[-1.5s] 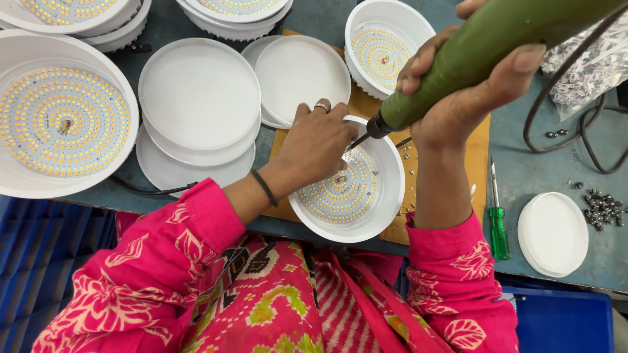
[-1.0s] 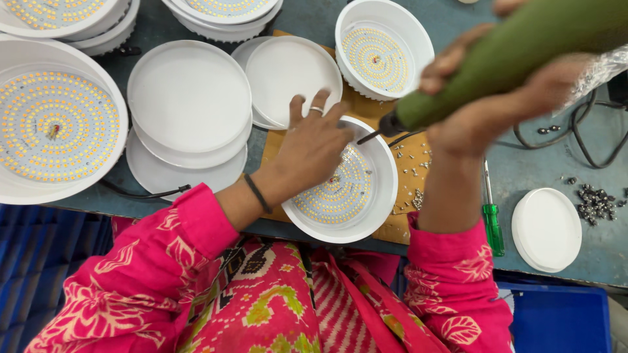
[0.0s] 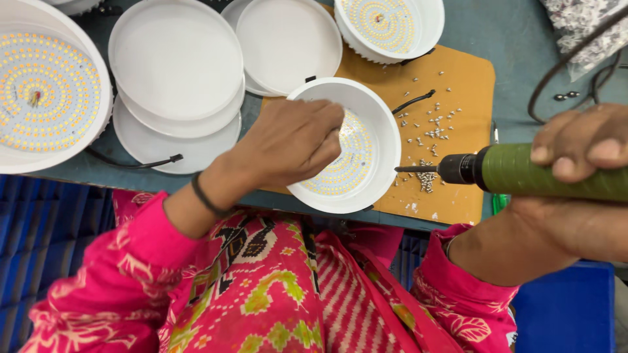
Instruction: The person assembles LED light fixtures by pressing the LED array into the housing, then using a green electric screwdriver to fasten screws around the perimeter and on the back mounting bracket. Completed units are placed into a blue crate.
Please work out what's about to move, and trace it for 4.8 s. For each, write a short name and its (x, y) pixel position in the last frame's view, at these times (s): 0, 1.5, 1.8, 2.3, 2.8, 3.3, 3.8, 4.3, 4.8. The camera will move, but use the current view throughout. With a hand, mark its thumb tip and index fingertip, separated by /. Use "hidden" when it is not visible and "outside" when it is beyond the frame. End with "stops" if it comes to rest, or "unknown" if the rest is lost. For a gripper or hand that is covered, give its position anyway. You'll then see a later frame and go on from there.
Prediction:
green electric screwdriver: (540, 169) (497, 169) (486, 151) (498, 150) (509, 156) (578, 139) (555, 143) (556, 157) (551, 158)
white round LED light housing: (341, 145) (351, 140) (354, 139) (364, 136) (371, 135) (351, 146) (353, 148) stops
left hand: (337, 135)/(327, 130) (347, 199)/(338, 174) (328, 205)/(331, 178) (356, 211)/(342, 170) (364, 215)/(353, 160) (366, 208)/(367, 174) (366, 210)/(363, 179) stops
right hand: outside/(605, 153) outside/(548, 158) outside/(488, 127) outside/(482, 155) outside/(492, 136) outside/(604, 126) outside/(567, 138) outside/(585, 158) outside/(579, 159)

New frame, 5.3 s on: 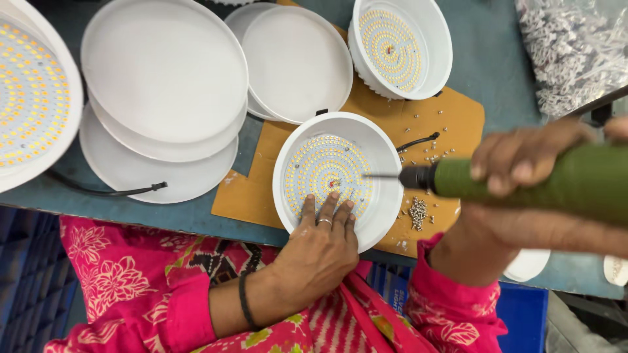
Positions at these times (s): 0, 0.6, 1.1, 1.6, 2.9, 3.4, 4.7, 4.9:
green electric screwdriver: (520, 178) (511, 106) (500, 110) (489, 137) (523, 115) outside outside outside
white round LED light housing: (338, 182) (341, 180) (340, 184) (349, 178) (343, 177) (320, 177) (315, 155) (333, 169)
white round diffuser cover: (296, 65) (296, 65) (296, 65) (296, 65) (296, 65) (296, 65) (325, 220) (323, 199)
left hand: (344, 245)/(345, 212) (346, 240)/(347, 211) (345, 247)/(345, 215) (353, 239)/(349, 210) (353, 253)/(344, 229) (288, 137)/(273, 133) (284, 166)/(288, 110) (305, 172)/(311, 123)
right hand: outside/(582, 136) outside/(545, 67) outside/(547, 58) outside/(520, 118) outside (480, 110)/(494, 95) (366, 204)/(377, 197) (356, 186)/(374, 172)

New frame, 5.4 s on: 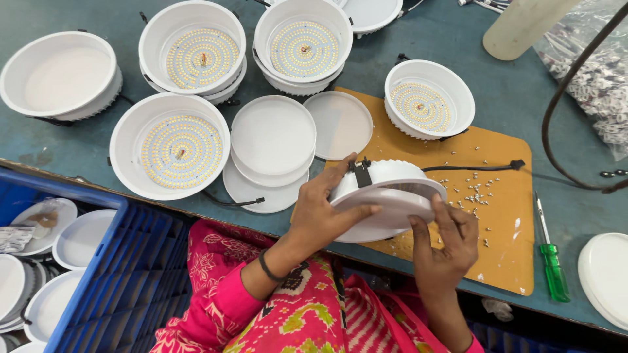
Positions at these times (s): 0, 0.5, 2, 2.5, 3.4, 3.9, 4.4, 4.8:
white round LED light housing: (383, 196) (371, 188) (362, 208) (357, 197) (373, 202) (376, 189) (377, 175) (372, 170)
white round diffuser cover: (381, 215) (372, 191) hidden hidden hidden hidden hidden hidden
left hand: (376, 212)/(352, 153) (352, 170)/(347, 148) (360, 206)/(387, 161) (351, 206)/(365, 149) (358, 209)/(405, 164) (375, 196)/(417, 146) (379, 183)/(407, 123) (374, 178)/(396, 114)
right hand: (412, 219)/(438, 199) (396, 195)/(434, 176) (393, 171)/(399, 148) (491, 173)/(506, 168) (463, 179)/(467, 175) (406, 197)/(403, 185) (403, 176)/(402, 163) (427, 163)/(424, 150)

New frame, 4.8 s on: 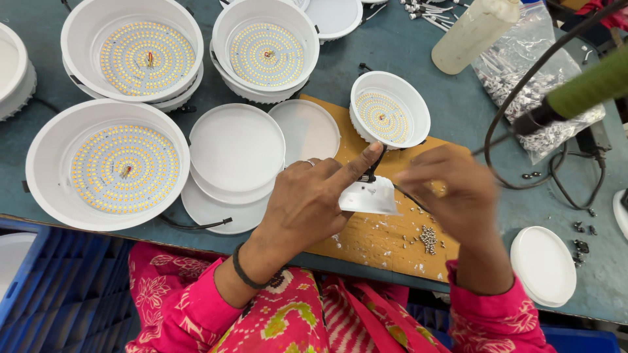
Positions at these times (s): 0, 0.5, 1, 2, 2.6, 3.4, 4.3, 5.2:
green electric screwdriver: (584, 90) (584, 90) (584, 90) (584, 90) (584, 90) (584, 90) (584, 90) (573, 33)
white round LED light housing: (353, 192) (352, 193) (348, 216) (358, 191) (355, 186) (354, 186) (351, 184) (349, 186)
left hand: (353, 198)/(377, 142) (354, 196)/(380, 145) (329, 222)/(376, 184) (350, 192)/(398, 143) (350, 185)/(385, 134) (345, 184)/(384, 136) (347, 180)/(380, 132) (353, 186)/(377, 136)
right hand: (402, 184)/(401, 174) (387, 204)/(375, 195) (392, 204)/(391, 194) (383, 186)/(378, 173) (376, 176)/(372, 168) (376, 174)/(374, 169) (385, 173)/(381, 164) outside

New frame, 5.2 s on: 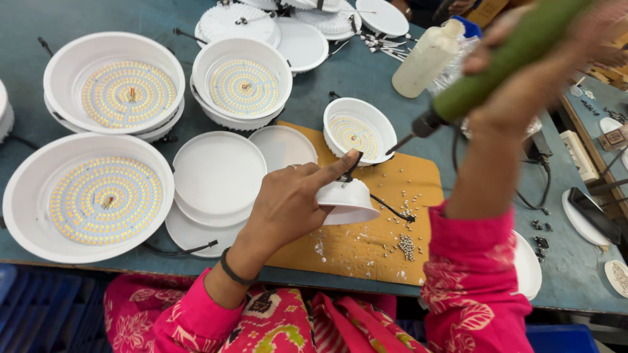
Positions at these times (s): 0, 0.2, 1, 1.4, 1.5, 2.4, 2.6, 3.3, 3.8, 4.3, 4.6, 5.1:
green electric screwdriver: (500, 61) (521, 126) (498, 141) (495, 141) (494, 141) (497, 131) (498, 134) (554, 97) (536, 106) (502, 123) (497, 110) (550, 138)
white round LED light housing: (334, 199) (336, 200) (336, 206) (337, 206) (337, 206) (338, 205) (338, 208) (328, 211) (320, 214) (333, 215) (331, 207) (310, 200)
left hand: (337, 200)/(355, 152) (332, 200)/(358, 156) (333, 207)/(362, 163) (333, 207)/(363, 162) (331, 208)/(363, 162) (323, 213)/(365, 167) (322, 215)/(365, 169) (312, 222)/(343, 175) (295, 225)/(327, 179) (315, 226)/(350, 181) (321, 215)/(350, 173) (269, 217)/(255, 184)
right hand: (599, 18)/(540, 15) outside/(556, 78) (624, 124)/(521, 102) outside/(518, 105) outside/(517, 105) outside/(513, 103) outside/(511, 106) outside/(513, 111) outside/(503, 118) (625, 137)/(520, 89) (601, 115)/(538, 59) (453, 228)/(510, 200)

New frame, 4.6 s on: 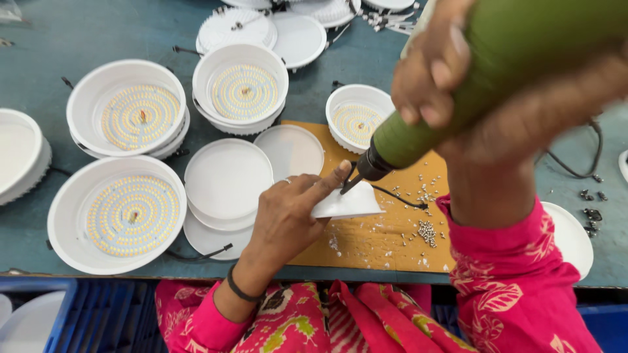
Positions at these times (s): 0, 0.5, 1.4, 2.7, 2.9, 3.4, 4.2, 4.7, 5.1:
green electric screwdriver: (481, 74) (545, 96) stops
white round LED light housing: (334, 199) (314, 194) (347, 221) (358, 229) (358, 226) (361, 223) (357, 218) (358, 218) (365, 220)
left hand: (327, 208)/(347, 162) (275, 215)/(258, 184) (349, 239)/(343, 185) (332, 245)/(359, 188) (343, 238)/(368, 184) (364, 235)/(384, 179) (356, 228)/(378, 171) (364, 224)/(384, 171) (359, 229)/(385, 173)
right hand: (611, 59)/(533, 5) (461, 208)/(528, 171) (338, 249)/(359, 207) (435, 202)/(437, 197) (444, 193)/(441, 188) (386, 220)/(383, 213) (388, 213)/(383, 208) (397, 238)/(368, 227) (409, 209)/(386, 201)

